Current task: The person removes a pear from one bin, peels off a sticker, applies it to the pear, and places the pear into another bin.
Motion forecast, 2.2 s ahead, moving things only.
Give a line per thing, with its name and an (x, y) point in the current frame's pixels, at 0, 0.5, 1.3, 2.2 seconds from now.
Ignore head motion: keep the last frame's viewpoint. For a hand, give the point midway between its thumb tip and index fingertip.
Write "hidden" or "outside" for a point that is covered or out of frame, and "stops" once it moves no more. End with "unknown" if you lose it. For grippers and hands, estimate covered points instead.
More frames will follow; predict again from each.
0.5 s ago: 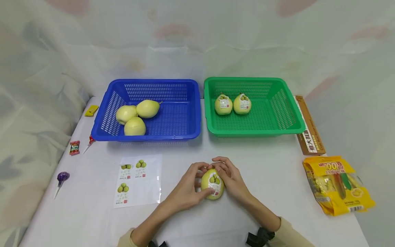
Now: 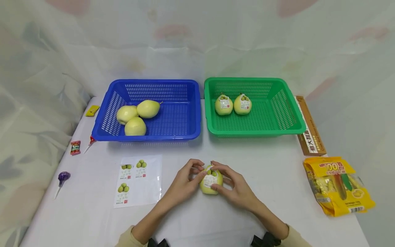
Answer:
yellow pear: (211, 180) (212, 180) (264, 103) (266, 104)
left hand: (200, 170) (197, 155) unknown
right hand: (207, 180) (206, 181) (257, 98) (243, 83)

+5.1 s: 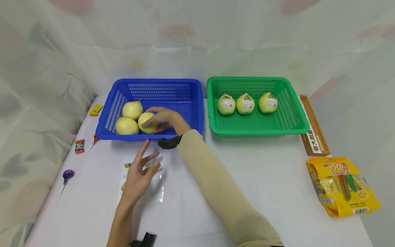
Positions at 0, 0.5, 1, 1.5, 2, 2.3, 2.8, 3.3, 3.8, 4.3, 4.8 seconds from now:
yellow pear: (149, 123) (170, 117) (209, 184) (206, 177) stops
pear label sticker: (127, 169) (127, 169) (127, 169) (127, 169) (127, 169) (127, 169) (127, 169) (129, 169) (131, 175) (197, 185) (208, 179)
left hand: (149, 152) (150, 153) (189, 168) (192, 175) (195, 179) (181, 174) (117, 177) (119, 182) (121, 181) (147, 171) (194, 179)
right hand: (138, 119) (160, 115) (202, 182) (209, 170) (204, 174) (177, 173) (125, 167) (125, 164) (126, 168) (194, 172) (205, 180)

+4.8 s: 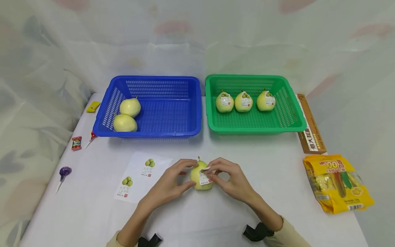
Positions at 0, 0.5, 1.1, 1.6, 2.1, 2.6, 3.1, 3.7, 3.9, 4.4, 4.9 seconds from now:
yellow pear: (201, 176) (203, 176) (203, 175) (204, 175) (204, 176) (203, 176) (200, 175) (201, 174) (210, 173) (238, 110) (228, 118)
pear label sticker: (206, 176) (205, 177) (206, 177) (207, 177) (207, 177) (206, 177) (203, 175) (204, 172) (214, 171) (243, 106) (230, 114)
left hand: (192, 176) (193, 177) (196, 177) (198, 178) (199, 177) (197, 174) (196, 169) (192, 169) (195, 165) (209, 140) (211, 138)
right hand: (203, 177) (201, 179) (201, 179) (202, 170) (199, 169) (200, 164) (200, 169) (197, 176) (200, 173) (228, 110) (219, 119)

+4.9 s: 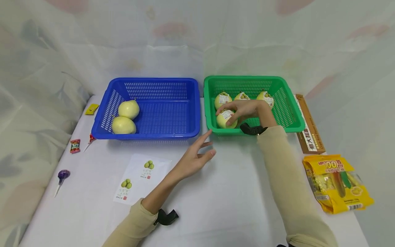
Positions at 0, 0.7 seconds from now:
left hand: (210, 140) (199, 147)
right hand: (217, 120) (215, 106)

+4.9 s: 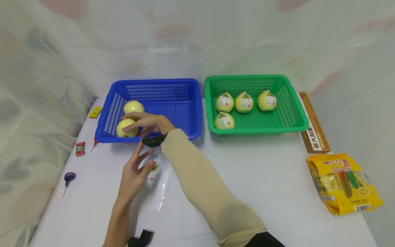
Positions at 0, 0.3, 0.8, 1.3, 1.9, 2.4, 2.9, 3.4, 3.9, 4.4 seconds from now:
yellow pear: (128, 128) (129, 126) (164, 123) (216, 180) (221, 179) stops
pear label sticker: (152, 172) (152, 172) (152, 172) (152, 172) (152, 172) (152, 172) (150, 170) (149, 171) (186, 180) (224, 176)
left hand: (144, 151) (143, 151) (145, 152) (170, 163) (199, 188) (136, 173) (134, 177) (135, 177) (141, 175) (205, 177)
right hand: (117, 125) (117, 121) (157, 123) (207, 181) (214, 178) (161, 174) (148, 164) (141, 164) (179, 171) (220, 171)

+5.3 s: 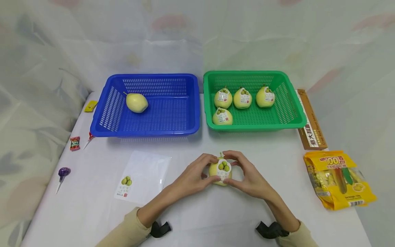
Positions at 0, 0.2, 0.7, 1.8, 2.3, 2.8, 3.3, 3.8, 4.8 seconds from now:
yellow pear: (220, 172) (219, 171) (219, 172) (219, 178) (221, 178) (220, 176) (220, 174) (219, 174) (246, 128)
pear label sticker: (225, 171) (223, 170) (221, 172) (220, 177) (223, 177) (223, 175) (222, 173) (222, 174) (252, 128)
left hand: (215, 172) (215, 172) (214, 173) (212, 164) (216, 171) (213, 166) (215, 170) (215, 166) (206, 139)
right hand: (219, 169) (220, 169) (217, 160) (213, 172) (215, 178) (214, 173) (218, 170) (219, 169) (240, 129)

